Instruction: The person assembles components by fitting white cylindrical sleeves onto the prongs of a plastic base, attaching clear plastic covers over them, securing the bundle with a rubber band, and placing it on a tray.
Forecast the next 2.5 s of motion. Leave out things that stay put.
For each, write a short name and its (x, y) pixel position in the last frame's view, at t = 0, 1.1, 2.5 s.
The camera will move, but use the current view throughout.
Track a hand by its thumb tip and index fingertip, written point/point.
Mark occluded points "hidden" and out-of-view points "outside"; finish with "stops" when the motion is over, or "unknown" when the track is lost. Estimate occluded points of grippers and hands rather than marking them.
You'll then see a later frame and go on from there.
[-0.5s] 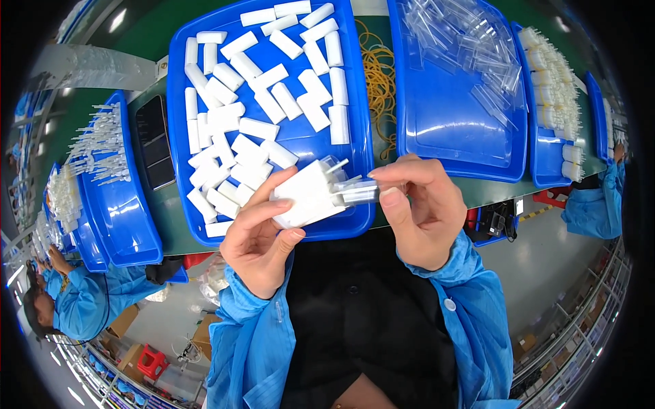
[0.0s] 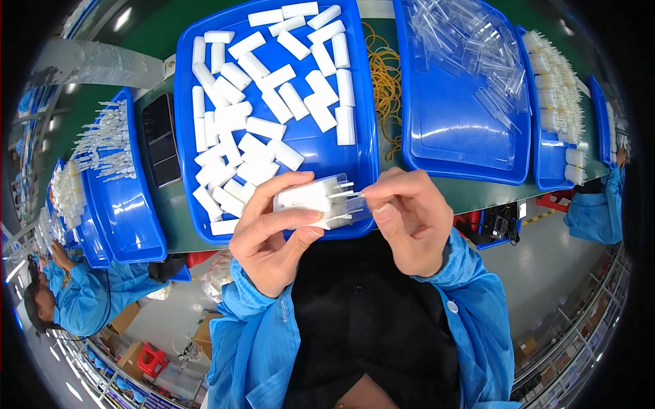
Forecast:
clear plastic cover: (346, 203) (362, 191) hidden
left hand: (326, 232)/(316, 213) (306, 235)/(291, 181) (282, 223)/(277, 167)
right hand: (375, 212)/(372, 192) (387, 189)/(378, 173) (446, 137)/(455, 129)

